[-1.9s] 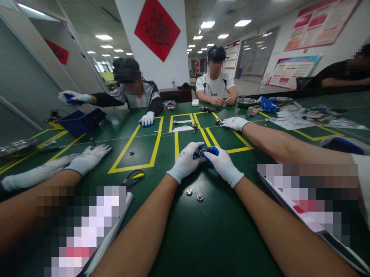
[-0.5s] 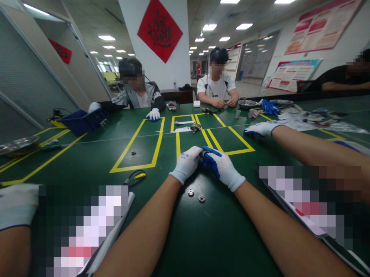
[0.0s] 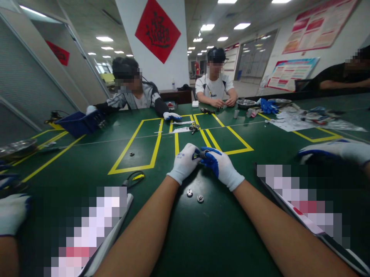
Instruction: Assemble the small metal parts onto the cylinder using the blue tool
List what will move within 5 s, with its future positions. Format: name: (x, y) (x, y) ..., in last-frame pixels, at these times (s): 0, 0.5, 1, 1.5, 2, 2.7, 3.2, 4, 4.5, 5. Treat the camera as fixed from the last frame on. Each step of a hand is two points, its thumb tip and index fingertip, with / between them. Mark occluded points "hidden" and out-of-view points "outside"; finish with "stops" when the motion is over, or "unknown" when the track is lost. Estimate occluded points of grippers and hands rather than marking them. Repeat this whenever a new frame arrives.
dark cylinder with metal rim: (201, 155) (201, 153) (201, 154) (202, 153) (202, 153) (201, 153) (195, 148) (185, 144) stops
left hand: (199, 157)/(200, 155) (200, 156)/(200, 153) (200, 157)/(200, 152) (203, 159)/(204, 148) (204, 155)/(203, 148) (206, 158)/(205, 149) (200, 150)/(198, 145) (190, 144)/(187, 142) stops
right hand: (205, 152)/(203, 148) (207, 151)/(204, 148) (207, 151)/(204, 148) (208, 150)/(206, 148) (206, 151)/(204, 146) (204, 150)/(204, 144) (209, 145)/(206, 144) (190, 129)/(196, 122) (186, 124)/(191, 120) (190, 129)/(199, 125)

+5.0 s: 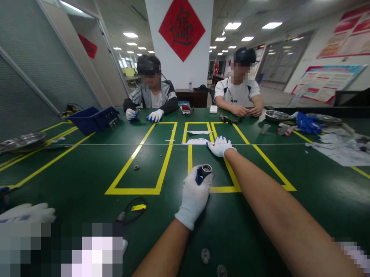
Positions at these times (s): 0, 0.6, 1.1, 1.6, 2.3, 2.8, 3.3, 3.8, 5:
dark cylinder with metal rim: (205, 172) (202, 172) (197, 170) (199, 172) (202, 171) (205, 177) (212, 180) (211, 180) (213, 183)
left hand: (212, 174)/(207, 168) (209, 173)/(206, 168) (205, 173)/(200, 167) (207, 173)/(202, 167) (209, 175)/(205, 168) (214, 181)/(206, 172) (214, 186)/(215, 176) (214, 186)/(217, 177) (214, 188)/(221, 179)
right hand: (207, 142)/(218, 137) (206, 180)/(211, 167) (213, 194)/(218, 176) (239, 185)/(258, 179) (232, 182)/(246, 178) (224, 184)/(226, 172) (220, 188)/(214, 178) (219, 189)/(213, 181) (219, 189)/(214, 182)

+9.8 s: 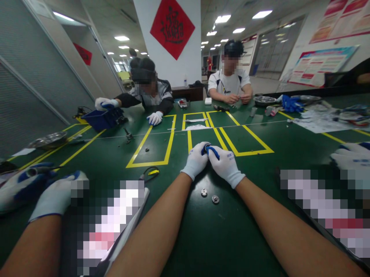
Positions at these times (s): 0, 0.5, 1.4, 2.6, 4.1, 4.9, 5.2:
dark cylinder with metal rim: (206, 148) (205, 149) (206, 149) (206, 149) (197, 145) stops
left hand: (208, 152)/(211, 145) (207, 151)/(210, 145) (208, 152)/(211, 145) (209, 152)/(210, 145) (203, 146)/(200, 142) stops
right hand: (209, 151)/(206, 150) (209, 151)/(205, 148) (211, 150)/(208, 149) (211, 149)/(207, 147) (203, 159)/(209, 147) (209, 149)/(210, 151) (206, 147)/(208, 151)

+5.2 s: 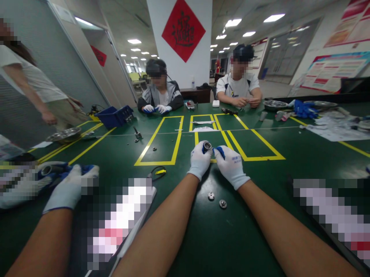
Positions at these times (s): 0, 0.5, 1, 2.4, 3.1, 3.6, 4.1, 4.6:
left hand: (211, 149)/(209, 144) (211, 151)/(214, 143) stops
right hand: (215, 149)/(216, 154) (214, 151)/(211, 148) stops

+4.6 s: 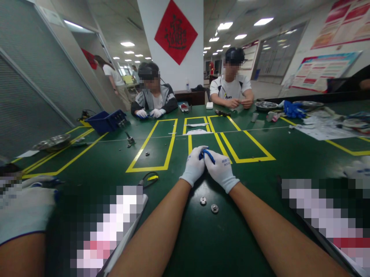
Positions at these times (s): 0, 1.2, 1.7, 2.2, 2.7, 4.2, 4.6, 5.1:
right hand: (206, 155)/(202, 153) (206, 155)/(203, 154) (203, 170)/(202, 163) (208, 165)/(206, 154) (209, 164)/(207, 154) (207, 164)/(206, 155) (206, 165)/(205, 155) (211, 162)/(211, 151)

